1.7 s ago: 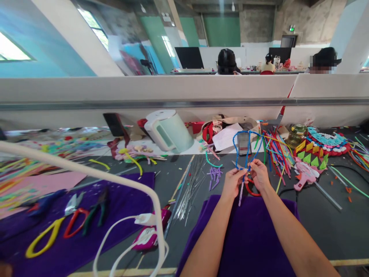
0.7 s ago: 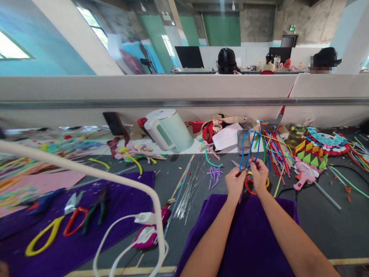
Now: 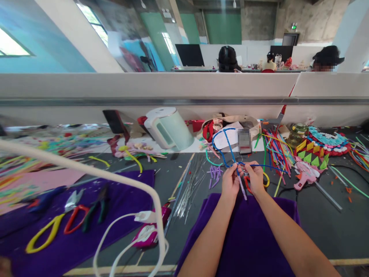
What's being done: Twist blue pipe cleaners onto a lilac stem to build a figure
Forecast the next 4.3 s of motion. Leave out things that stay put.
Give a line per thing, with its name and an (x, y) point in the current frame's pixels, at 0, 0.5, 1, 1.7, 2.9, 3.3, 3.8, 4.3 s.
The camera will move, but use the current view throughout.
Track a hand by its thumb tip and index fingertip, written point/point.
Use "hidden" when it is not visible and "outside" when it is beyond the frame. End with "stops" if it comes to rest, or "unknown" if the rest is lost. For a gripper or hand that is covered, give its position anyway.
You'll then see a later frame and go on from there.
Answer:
blue pipe cleaner figure with lilac stem: (235, 158) (241, 157) (247, 158) (249, 158) (230, 158) (236, 156) (239, 156) (239, 158)
left hand: (237, 164)/(237, 165) (243, 167)/(243, 169) (249, 169)/(248, 170) (249, 169)/(248, 172) (231, 165)/(230, 164) (240, 165)/(240, 164) (245, 166)/(244, 164) (245, 167)/(243, 166)
right hand: (247, 165)/(247, 166) (248, 164)/(250, 164) (251, 163)/(251, 161) (255, 160)/(252, 164) (246, 166)/(243, 165) (251, 162)/(251, 162) (248, 163)/(249, 165) (247, 164)/(247, 164)

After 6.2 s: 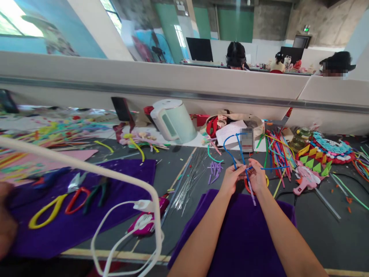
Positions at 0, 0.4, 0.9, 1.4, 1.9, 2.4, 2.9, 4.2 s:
left hand: (247, 167)/(245, 168) (247, 167)/(245, 168) (248, 167)/(238, 155) (248, 168)/(239, 154) (250, 170)/(249, 166) (244, 165)/(241, 161) (242, 164)/(241, 161) (247, 165)/(245, 163)

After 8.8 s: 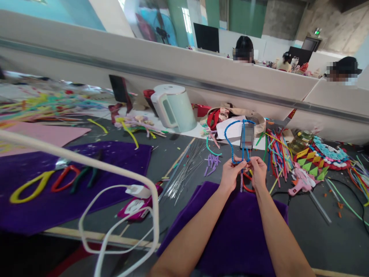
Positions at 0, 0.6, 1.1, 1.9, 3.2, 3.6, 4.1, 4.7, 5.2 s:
blue pipe cleaner figure with lilac stem: (243, 150) (245, 150) (243, 150) (245, 151) (241, 153) (242, 154) (243, 152) (250, 152) (250, 154)
left hand: (247, 162)/(242, 161) (247, 163)/(242, 162) (247, 163)/(242, 161) (248, 164)/(244, 163) (243, 161)/(241, 160) (244, 163)/(243, 160) (247, 162)/(243, 160) (250, 167)/(249, 163) (249, 168)/(250, 166)

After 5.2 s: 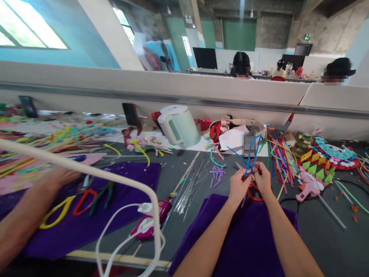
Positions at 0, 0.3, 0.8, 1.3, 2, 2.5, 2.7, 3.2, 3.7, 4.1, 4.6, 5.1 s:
blue pipe cleaner figure with lilac stem: (253, 162) (254, 163) (249, 160) (245, 161) (240, 159) (241, 160) (244, 160) (248, 160) stops
left hand: (253, 175)/(254, 174) (252, 178)/(254, 178) (252, 172)/(248, 171) (248, 170)/(244, 169) (245, 169)/(241, 168) (245, 169)/(242, 169) (248, 171)/(246, 169) (252, 172)/(248, 170) (252, 172)/(248, 170) (253, 173)/(249, 171) (251, 172)/(248, 171) (250, 171)/(245, 169)

